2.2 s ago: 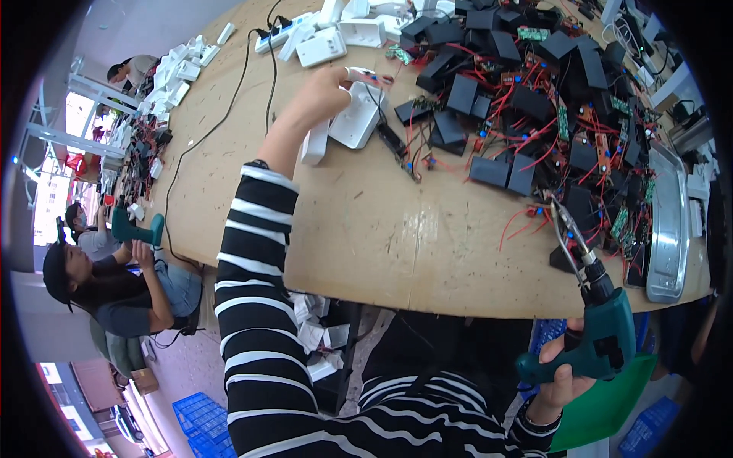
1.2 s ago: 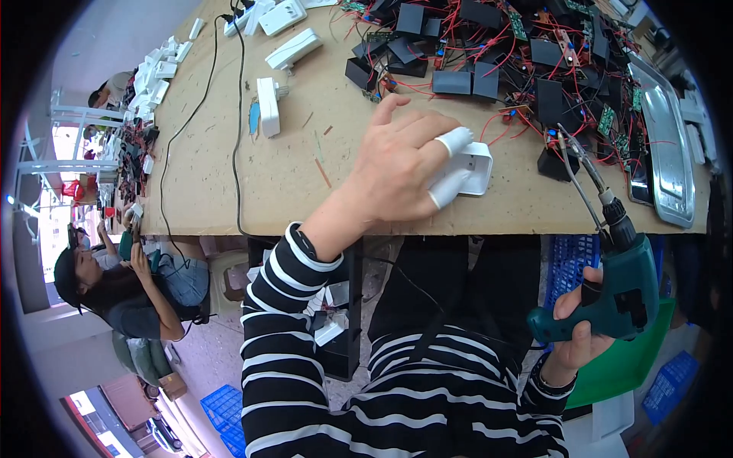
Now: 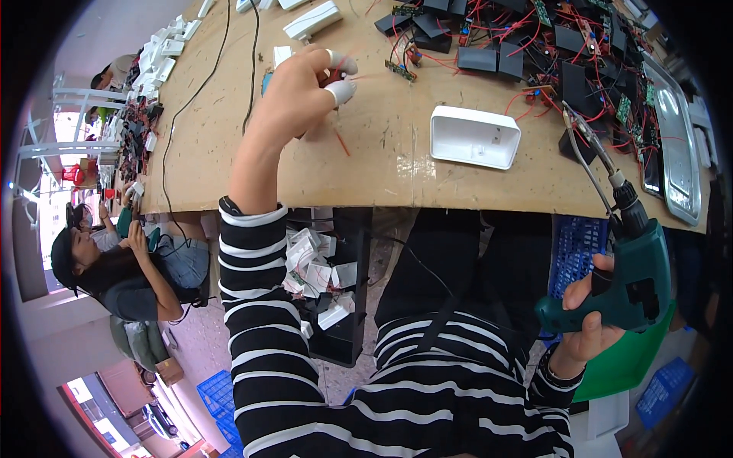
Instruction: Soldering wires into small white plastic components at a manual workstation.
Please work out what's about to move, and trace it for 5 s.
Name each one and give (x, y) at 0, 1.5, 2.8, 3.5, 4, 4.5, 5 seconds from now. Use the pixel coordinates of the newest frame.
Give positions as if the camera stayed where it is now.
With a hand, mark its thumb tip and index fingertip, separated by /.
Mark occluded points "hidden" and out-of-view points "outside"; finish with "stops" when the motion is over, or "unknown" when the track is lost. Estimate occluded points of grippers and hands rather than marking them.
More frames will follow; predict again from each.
teal soldering gun: (636, 275) (603, 222) (596, 308) (568, 291) (571, 266) (573, 259) (573, 256)
white plastic housing: (474, 137) (474, 137) (489, 137) stops
black module with red wires: (317, 124) (349, 149) (363, 156) stops
left hand: (345, 85)/(342, 70) (447, 190)/(458, 177) (483, 156)/(481, 145) (483, 148)/(482, 139) (485, 149)/(483, 138) unknown
right hand: (596, 313)/(626, 254) (577, 265)/(590, 203) (547, 345)/(582, 293) (519, 331)/(550, 280) (521, 315)/(561, 262) (521, 308)/(565, 255) (527, 306)/(566, 256)

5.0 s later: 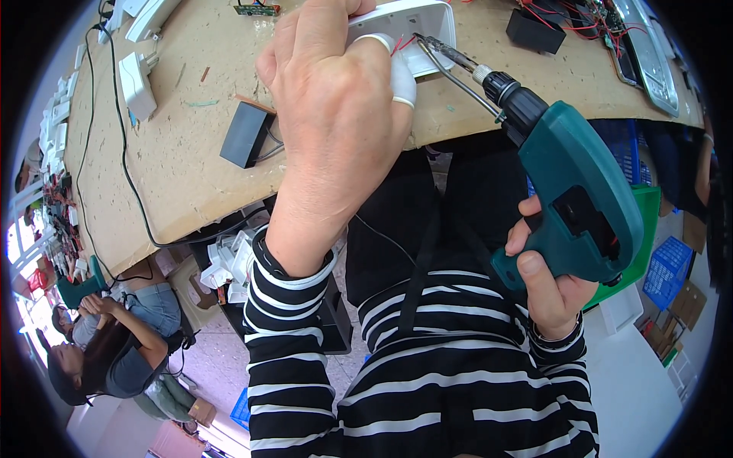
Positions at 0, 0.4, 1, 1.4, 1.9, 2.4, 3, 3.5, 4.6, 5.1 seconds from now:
teal soldering gun: (570, 181) (569, 180) (572, 183) (572, 185) (573, 187) (571, 184) (577, 191) (584, 203) hidden (615, 230)
white plastic housing: (399, 41) (396, 41) (395, 41) (396, 42) (396, 42) (396, 42) (395, 42) (396, 41) (378, 39) (378, 39)
right hand: (522, 262)/(560, 182) (517, 267)/(532, 205) (518, 263)/(563, 178) unknown

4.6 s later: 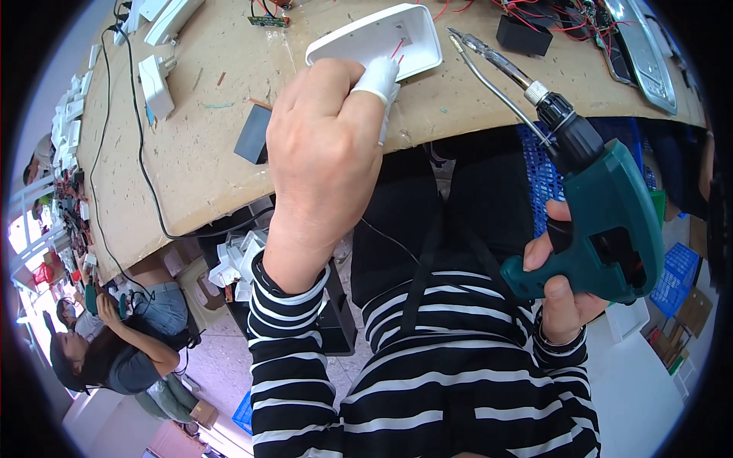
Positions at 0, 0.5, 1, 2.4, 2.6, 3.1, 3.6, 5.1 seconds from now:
teal soldering gun: hidden (607, 220) (605, 217) (587, 200) (582, 195) (565, 169) (560, 159) (566, 169)
white plastic housing: (378, 48) (379, 48) (382, 48) (392, 40) stops
black module with red wires: (254, 135) (253, 134) (250, 135) (266, 126) stops
left hand: (368, 108)/(369, 91) (374, 92)/(370, 81) (367, 96)/(370, 85) (399, 45)/(393, 35) (397, 46)/(393, 34) (394, 49)/(392, 38) (396, 49)/(393, 36) (394, 43)/(389, 33)

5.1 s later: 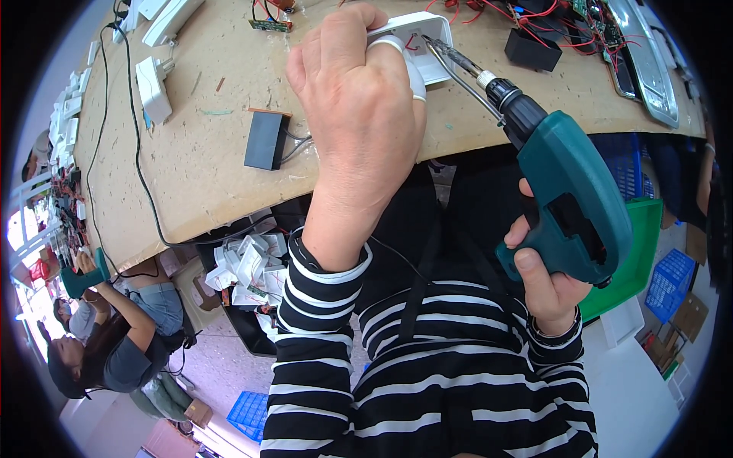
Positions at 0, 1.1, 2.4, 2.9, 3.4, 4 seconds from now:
teal soldering gun: (568, 189) (593, 212) (579, 189) (571, 173) stops
left hand: (401, 55)/(396, 44) (426, 35)/(421, 23) (400, 56)/(398, 40) (400, 55)/(398, 40) (398, 59)/(399, 41) (401, 54)/(398, 40)
right hand: (514, 256)/(547, 184) (540, 274)/(583, 197) (526, 265)/(564, 183) (521, 248)/(560, 169) (522, 248)/(561, 170) (520, 248)/(555, 177)

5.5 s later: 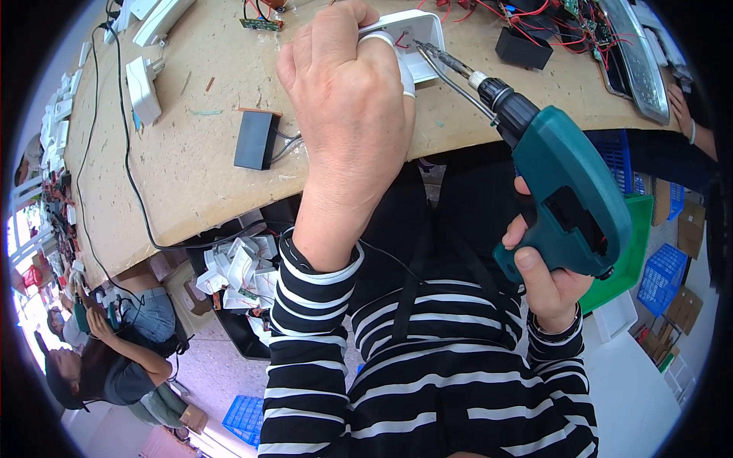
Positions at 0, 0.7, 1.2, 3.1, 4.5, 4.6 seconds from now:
teal soldering gun: (565, 185) (586, 204) (579, 198) (555, 176) (559, 184) (561, 186)
right hand: (514, 256)/(550, 177) (533, 268)/(579, 185) (529, 265)/(570, 184) (508, 244)/(542, 170) (513, 249)/(548, 175) (514, 249)/(550, 175)

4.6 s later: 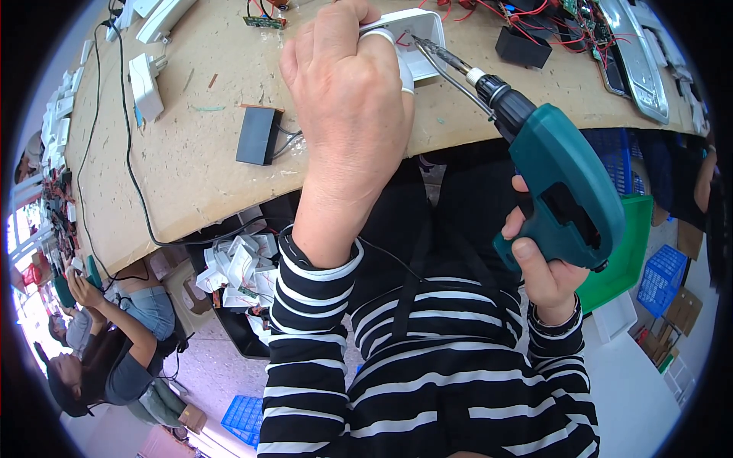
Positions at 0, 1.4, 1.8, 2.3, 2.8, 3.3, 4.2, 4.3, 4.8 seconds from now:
teal soldering gun: (559, 182) (595, 211) (589, 231) (557, 224) (580, 208) (612, 231) (575, 202) (574, 195) (563, 170)
white plastic housing: (393, 48) (389, 47) (378, 46) (377, 44) (379, 47) (381, 47) (386, 49) stops
left hand: (388, 51)/(386, 35) (394, 56)/(390, 42) (416, 119)/(413, 118) (414, 119)/(414, 114) (411, 124)/(417, 120) (380, 80)/(371, 71) (376, 48)/(373, 38) (372, 48)/(369, 38) (386, 48)/(382, 41)
right hand: (513, 245)/(548, 171) (546, 266)/(584, 189) (560, 282)/(574, 219) (543, 271)/(544, 215) (582, 247)/(569, 200) (609, 268)/(605, 226) (540, 260)/(561, 190) (536, 254)/(558, 183) (522, 235)/(553, 158)

